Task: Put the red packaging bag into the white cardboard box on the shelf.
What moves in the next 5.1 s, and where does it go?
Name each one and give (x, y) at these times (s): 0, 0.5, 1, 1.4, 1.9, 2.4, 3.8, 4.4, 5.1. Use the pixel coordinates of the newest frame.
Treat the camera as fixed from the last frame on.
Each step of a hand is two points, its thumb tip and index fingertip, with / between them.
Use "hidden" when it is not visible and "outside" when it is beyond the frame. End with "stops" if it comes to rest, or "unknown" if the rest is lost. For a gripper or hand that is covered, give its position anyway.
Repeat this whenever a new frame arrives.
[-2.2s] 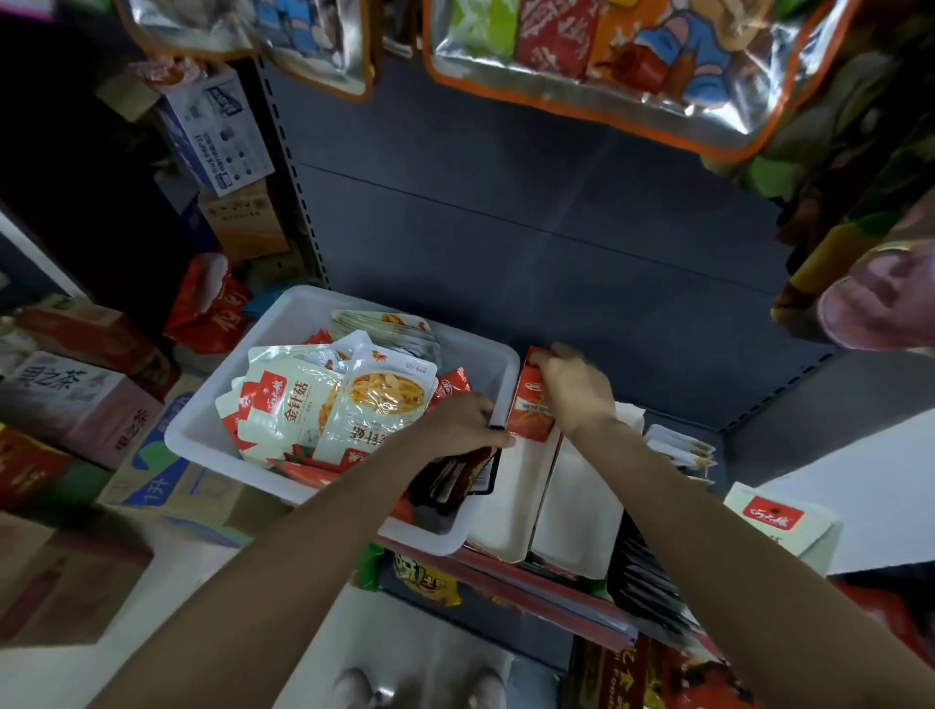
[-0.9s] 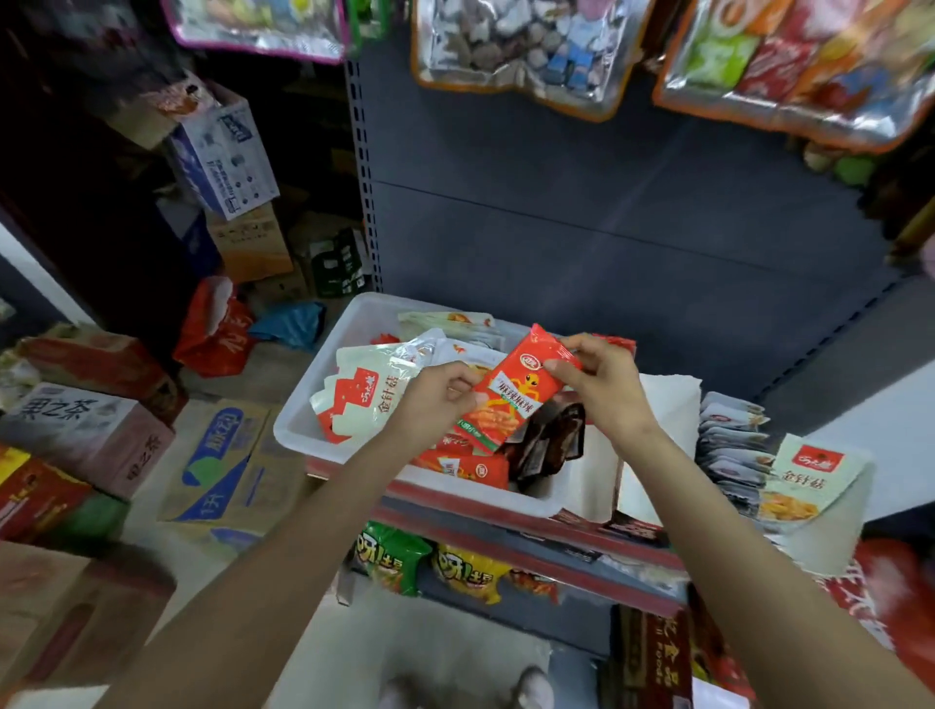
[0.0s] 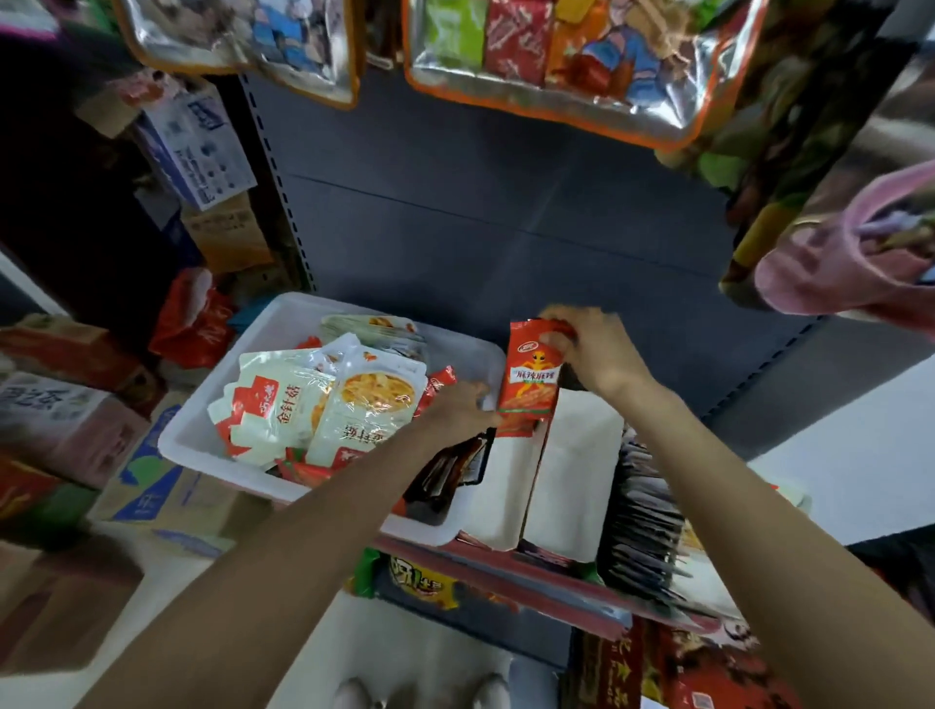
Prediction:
red snack packet: (532, 371) (524, 390) (510, 396) (510, 396) (510, 396) (510, 396) hidden hidden hidden
red snack packet: (332, 485) (332, 485) (332, 485) (320, 477) (403, 386) (527, 367) (463, 417) (463, 417) hidden
red snack packet: hidden hidden hidden hidden (350, 486) hidden (374, 490) (412, 402) (527, 388)
left hand: (508, 415)/(494, 400) (489, 400)/(488, 385) (356, 429)/(371, 423) (336, 465)/(344, 451) (426, 393)/(428, 372) (489, 387)/(493, 369) (329, 448)/(353, 402) (383, 375)/(404, 374) (483, 392)/(495, 379)
right hand: (539, 328)/(536, 317) (541, 370)/(532, 354) (392, 438)/(395, 411) (371, 455)/(373, 457) (461, 349)/(459, 349) (544, 334)/(543, 332) (380, 487)/(398, 464) (446, 354)/(448, 354) (522, 345)/(518, 348)

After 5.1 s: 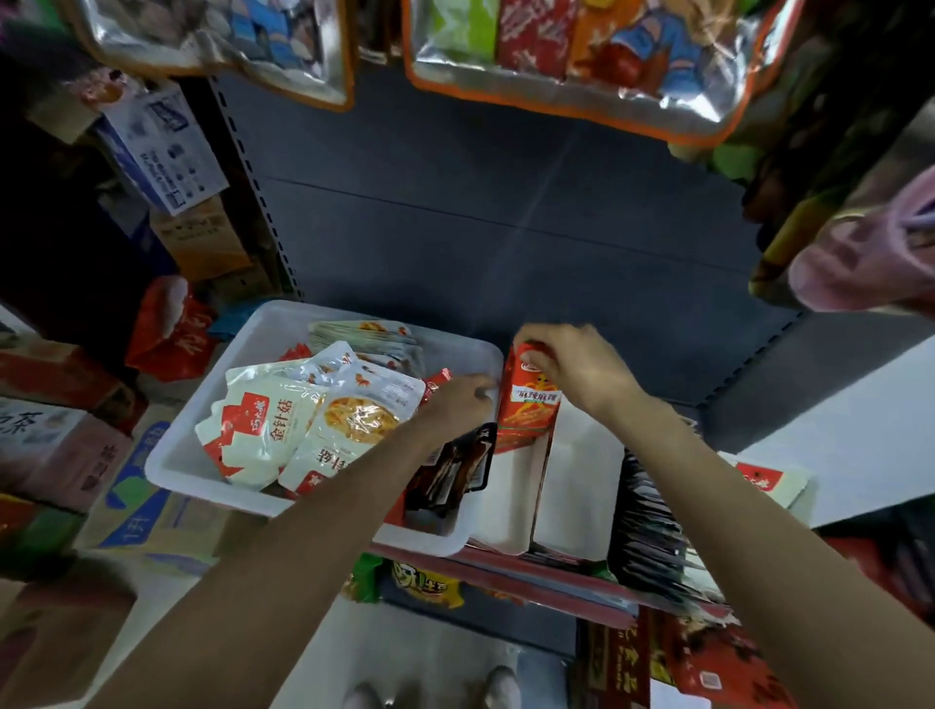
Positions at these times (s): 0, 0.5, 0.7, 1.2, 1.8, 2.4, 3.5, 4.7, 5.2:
red snack packet: (532, 392) (517, 415) (514, 406) (514, 406) (514, 406) (514, 406) hidden hidden hidden
red snack packet: (430, 409) (430, 409) (430, 409) (422, 433) (451, 365) (542, 366) (511, 447) stops
red snack packet: hidden hidden hidden hidden hidden hidden (432, 402) (525, 376) (520, 387)
left hand: (483, 395)/(494, 381) (450, 390)/(461, 374) (375, 405)/(381, 375) (358, 449)/(375, 378) (418, 395)/(414, 342) (493, 396)/(492, 369) (402, 428)/(394, 351) (473, 405)/(482, 386) (477, 409)/(486, 386)
right hand: (523, 346)/(518, 350) (522, 379)/(510, 363) (456, 382)/(449, 356) (437, 388)/(428, 385) (494, 310)/(479, 309) (549, 336)/(546, 315) (455, 384)/(450, 349) (536, 332)/(532, 336) (523, 345)/(515, 345)

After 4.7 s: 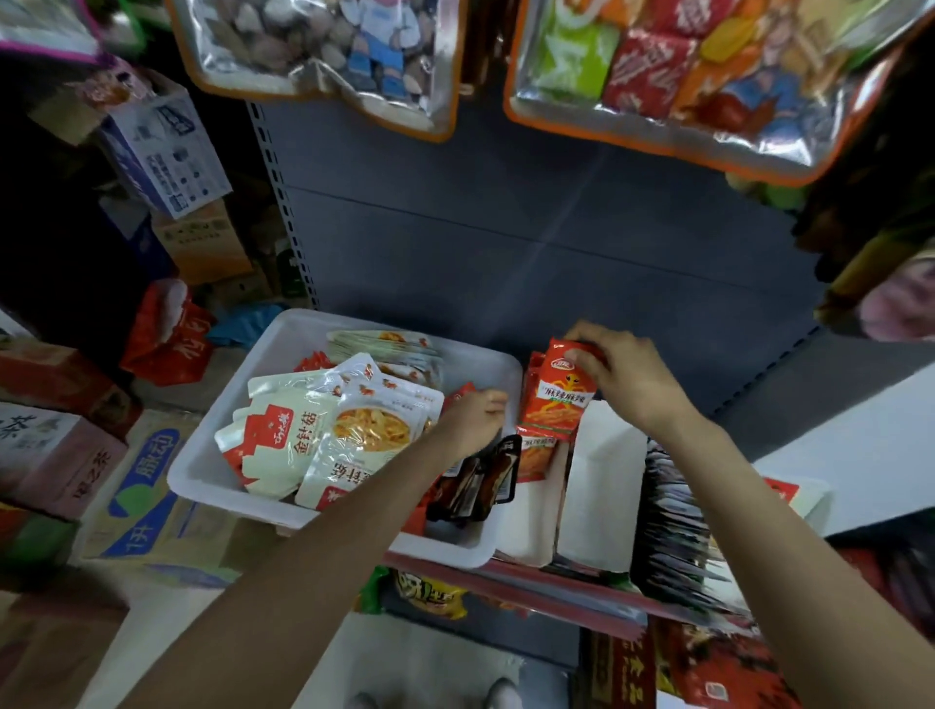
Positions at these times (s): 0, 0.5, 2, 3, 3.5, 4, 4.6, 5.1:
red snack packet: (560, 390) (555, 401) (531, 459) (531, 459) (531, 459) hidden hidden hidden
red snack packet: (459, 398) (459, 398) (447, 413) (569, 404) (550, 421) (540, 453) (532, 457) (532, 457)
red snack packet: hidden hidden hidden hidden hidden hidden (442, 451) (476, 403)
left hand: (496, 417)/(503, 397) (499, 420)/(506, 397) (398, 460)/(418, 366) (540, 423)/(533, 420) (516, 425)/(513, 407) (497, 437)/(507, 419) (383, 471)/(396, 387) (430, 433)/(426, 379)
right hand: (567, 347)/(562, 350) (553, 359)/(544, 359) (453, 381)/(467, 382) (592, 366)/(592, 365) (555, 381)/(551, 369) (552, 439)/(540, 417) (455, 428)/(456, 419) (512, 368)/(508, 366)

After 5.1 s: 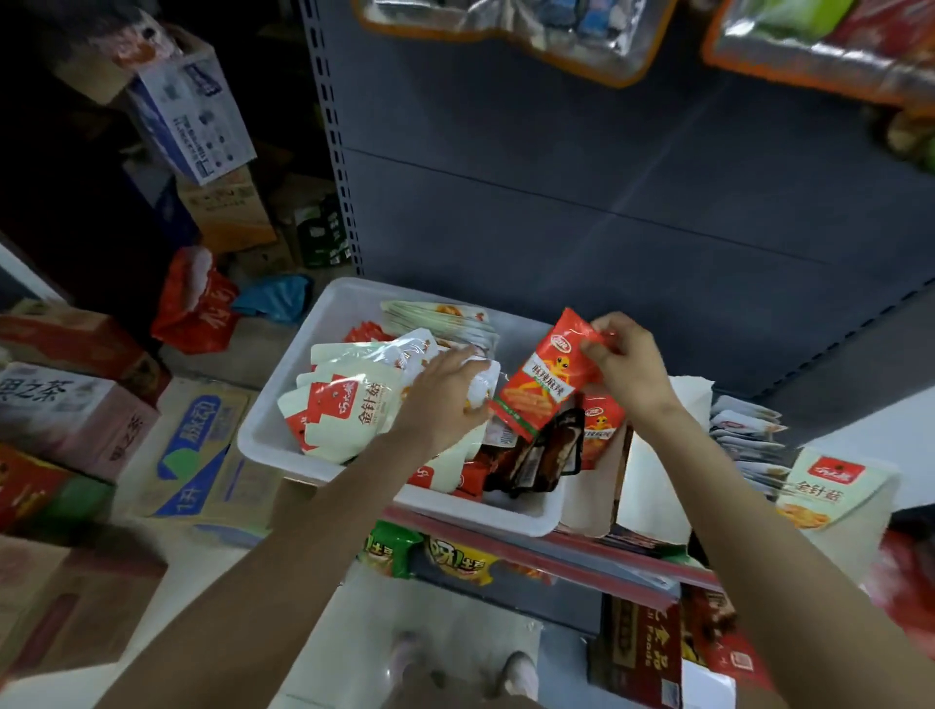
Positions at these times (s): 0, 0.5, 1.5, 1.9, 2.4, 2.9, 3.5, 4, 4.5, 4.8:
red snack packet: (549, 374) (654, 374) (604, 435) (597, 438) (597, 438) (597, 438) (597, 438) (597, 438) (597, 438) hidden
red snack packet: hidden hidden (371, 335) (371, 335) (371, 335) (386, 339) (394, 320) (603, 348) (632, 409) (623, 415)
pile of pale green mushroom pouches: (383, 406) (397, 405) (397, 405) (397, 405) (404, 423) (412, 423) (410, 427) (393, 413) stops
left hand: (496, 404)/(489, 350) (604, 389)/(603, 376) (566, 436)/(568, 421) (503, 404)/(499, 377) (387, 397)/(381, 344) (384, 341)/(371, 348) (365, 332)/(353, 340) (578, 377)/(574, 353) (581, 420)/(565, 383) (572, 414)/(564, 393)
right hand: (584, 341)/(583, 338) (672, 330)/(676, 333) (625, 409)/(614, 396) (581, 392)/(571, 358) (399, 415)/(392, 317) (417, 427)/(414, 362) (396, 402)/(408, 342) (620, 335)/(634, 323) (646, 393)/(654, 381) (641, 401)/(632, 378)

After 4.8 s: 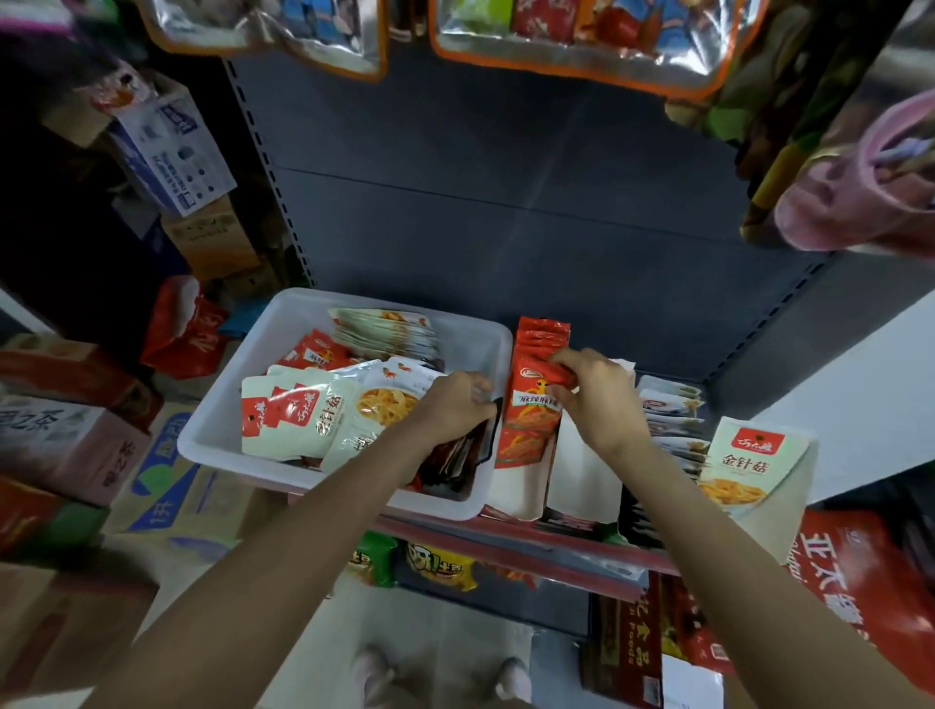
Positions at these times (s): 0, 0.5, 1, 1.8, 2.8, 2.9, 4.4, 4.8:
red snack packet: (535, 398) (517, 433) (513, 437) (513, 437) (513, 437) (513, 437) hidden hidden
red snack packet: (314, 352) (314, 352) (313, 345) (327, 342) (533, 394) (534, 400) (507, 428) (507, 428)
red snack packet: hidden hidden hidden hidden (310, 350) (310, 350) (302, 334) (354, 321)
pile of pale green mushroom pouches: (336, 414) (336, 414) (352, 423) (335, 415) stops
left hand: (492, 401)/(489, 383) (445, 379)/(450, 371) (325, 356)/(330, 360) (323, 311)/(320, 320) (532, 386)/(524, 361) (531, 386)/(525, 363) (303, 341)/(297, 334) (345, 331)/(338, 326)
right hand: (552, 383)/(544, 362) (528, 395)/(521, 373) (349, 415)/(380, 333) (364, 354)/(376, 289) (537, 402)/(542, 381) (544, 389)/(549, 368) (354, 420)/(382, 337) (387, 326)/(414, 304)

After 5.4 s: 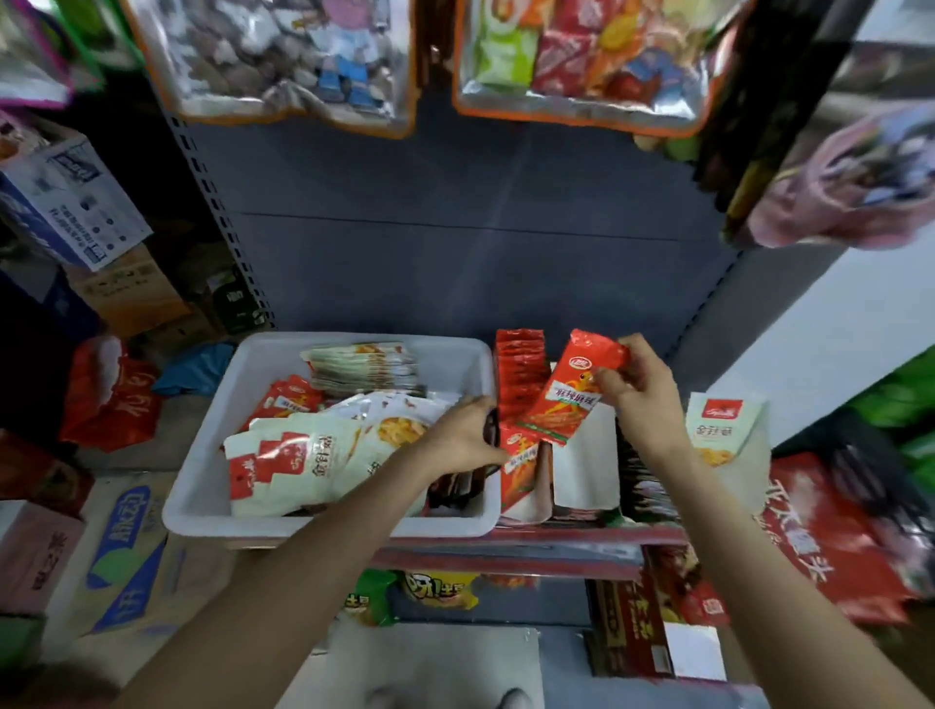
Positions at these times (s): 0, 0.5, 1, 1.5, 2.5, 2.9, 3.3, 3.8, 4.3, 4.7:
red snack packet: (571, 387) (537, 453) (527, 469) (503, 456) (503, 456) (503, 456) (503, 456) (503, 456) (503, 456) hidden
red snack packet: (286, 401) (286, 401) (286, 401) (286, 401) (318, 390) (324, 369) (395, 375) (542, 359) (541, 421) (533, 450)
left hand: (516, 452)/(509, 407) (506, 444)/(505, 410) (512, 442)/(505, 409) (431, 398)/(438, 384) (292, 393)/(284, 398) (277, 381)/(267, 361) (330, 382)/(349, 364) (483, 402)/(484, 351) (496, 430)/(506, 403) (496, 430)/(505, 403)
right hand: (597, 369)/(600, 363) (551, 426)/(537, 409) (524, 449)/(521, 416) (501, 411)/(498, 384) (356, 458)/(395, 373) (357, 397)/(381, 358) (369, 389)/(392, 352) (527, 332)/(557, 314) (525, 398)/(549, 379) (516, 433)/(532, 398)

